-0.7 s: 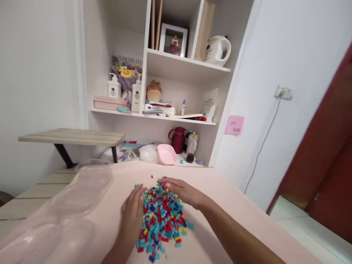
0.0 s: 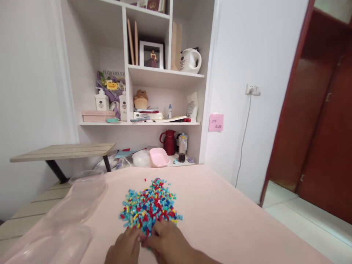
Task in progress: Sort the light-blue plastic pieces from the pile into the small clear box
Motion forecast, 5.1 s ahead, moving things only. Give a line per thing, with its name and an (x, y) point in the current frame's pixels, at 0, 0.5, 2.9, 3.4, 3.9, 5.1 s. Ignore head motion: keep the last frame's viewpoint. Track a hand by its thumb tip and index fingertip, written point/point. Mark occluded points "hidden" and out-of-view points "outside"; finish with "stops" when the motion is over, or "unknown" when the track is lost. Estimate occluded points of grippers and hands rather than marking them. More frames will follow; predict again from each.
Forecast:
left hand: (135, 240)/(143, 244) (143, 217)/(148, 217) unknown
right hand: (146, 253)/(142, 250) (172, 199)/(166, 200) (194, 232)/outside (195, 235)/outside (195, 235)/outside (192, 237)/outside

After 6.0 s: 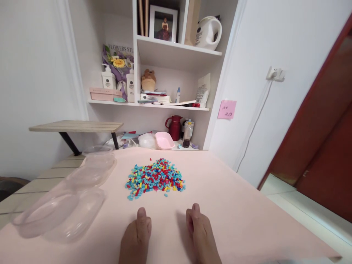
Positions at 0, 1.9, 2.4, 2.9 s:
small clear box: (81, 213) (59, 229) (75, 222) (82, 222)
right hand: (194, 205)/(194, 232) (75, 242)/(57, 206) (96, 203)/(93, 206) (94, 239)/(90, 211)

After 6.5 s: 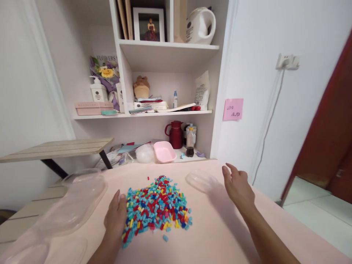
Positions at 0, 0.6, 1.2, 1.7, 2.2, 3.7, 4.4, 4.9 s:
pile of colorful plastic pieces: (157, 208) (158, 208) (149, 210) (147, 210) (148, 207) (143, 202) (142, 214) (145, 202)
left hand: (120, 193)/(120, 191) (134, 181)/(140, 175) (138, 191)/(141, 183) (143, 193)/(145, 185) (126, 187)/(129, 182) (124, 184)/(132, 184) (109, 189)/(115, 186) (111, 189)/(118, 186)
right hand: (226, 167)/(227, 165) (178, 198)/(178, 183) (159, 172)/(155, 170) (147, 177)/(145, 184) (143, 178)/(143, 177) (160, 165)/(157, 169) (166, 217)/(154, 210) (123, 256)/(119, 257)

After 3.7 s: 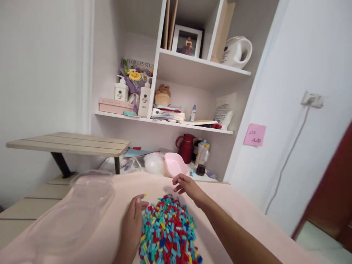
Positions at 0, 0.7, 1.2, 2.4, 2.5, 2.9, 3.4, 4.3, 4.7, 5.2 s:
pile of colorful plastic pieces: (168, 230) (163, 241) (168, 224) (171, 242) (174, 238) (164, 229) (170, 237) (168, 231) (171, 232) (185, 237)
light-blue plastic piece: hidden hidden hidden hidden hidden hidden hidden hidden (205, 234) (218, 233)
left hand: (140, 198)/(145, 198) (121, 201)/(127, 198) (124, 201)/(130, 198) (170, 215)/(169, 200) (180, 222)/(179, 203) (185, 261)/(183, 229) (174, 237)/(185, 219) (194, 263)/(201, 234) (194, 249)/(198, 229) (194, 243)/(202, 234)
right hand: (178, 182)/(173, 185) (196, 259)/(179, 243) outside (190, 228)/(180, 208) (200, 220)/(191, 206) (212, 215)/(202, 212) (215, 252)/(201, 220) (219, 235)/(209, 228) (213, 241)/(205, 234) (239, 207)/(233, 198)

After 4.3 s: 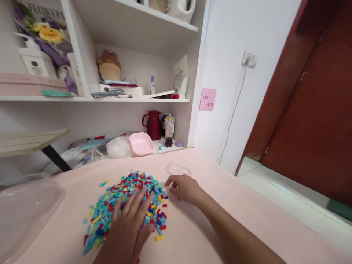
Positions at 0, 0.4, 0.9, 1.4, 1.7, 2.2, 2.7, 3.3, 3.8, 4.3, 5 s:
pile of colorful plastic pieces: (129, 206) (130, 206) (137, 206) (126, 216) stops
light-blue plastic piece: hidden (166, 194) (174, 190) (183, 185) (189, 182) (189, 182) (189, 182) (189, 182) (189, 182) hidden hidden
left hand: (148, 222)/(153, 197) (141, 213)/(147, 195) (129, 211)/(139, 200) (151, 228)/(153, 246) (147, 251)/outside outside/(164, 238) (130, 251)/(149, 232) (128, 246)/(144, 232) (123, 242)/(138, 229) (119, 239)/(135, 227) (119, 241)/(135, 227)
right hand: (174, 191)/(167, 188) (170, 197)/(164, 194) (188, 164)/(184, 158) (178, 199)/(174, 201) (177, 224)/(172, 220) (175, 216)/(166, 214) (171, 224)/(162, 219) (171, 225)/(166, 221) (171, 205)/(168, 205) (195, 157)/(192, 156) (190, 180)/(185, 166)

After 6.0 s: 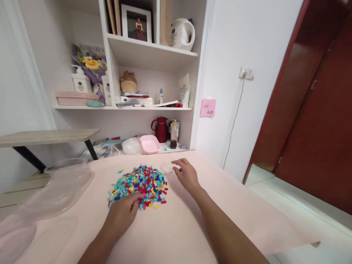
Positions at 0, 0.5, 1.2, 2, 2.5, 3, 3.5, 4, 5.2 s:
light-blue plastic piece: hidden hidden (159, 198) (176, 162) hidden hidden hidden hidden hidden
right hand: (175, 170)/(171, 165) (167, 201)/(162, 197) (164, 201)/(159, 197) (179, 163)/(177, 164) (175, 167)/(171, 168) (161, 195)/(153, 193) (159, 193)/(153, 189) (157, 202)/(150, 196) (163, 182)/(160, 178)

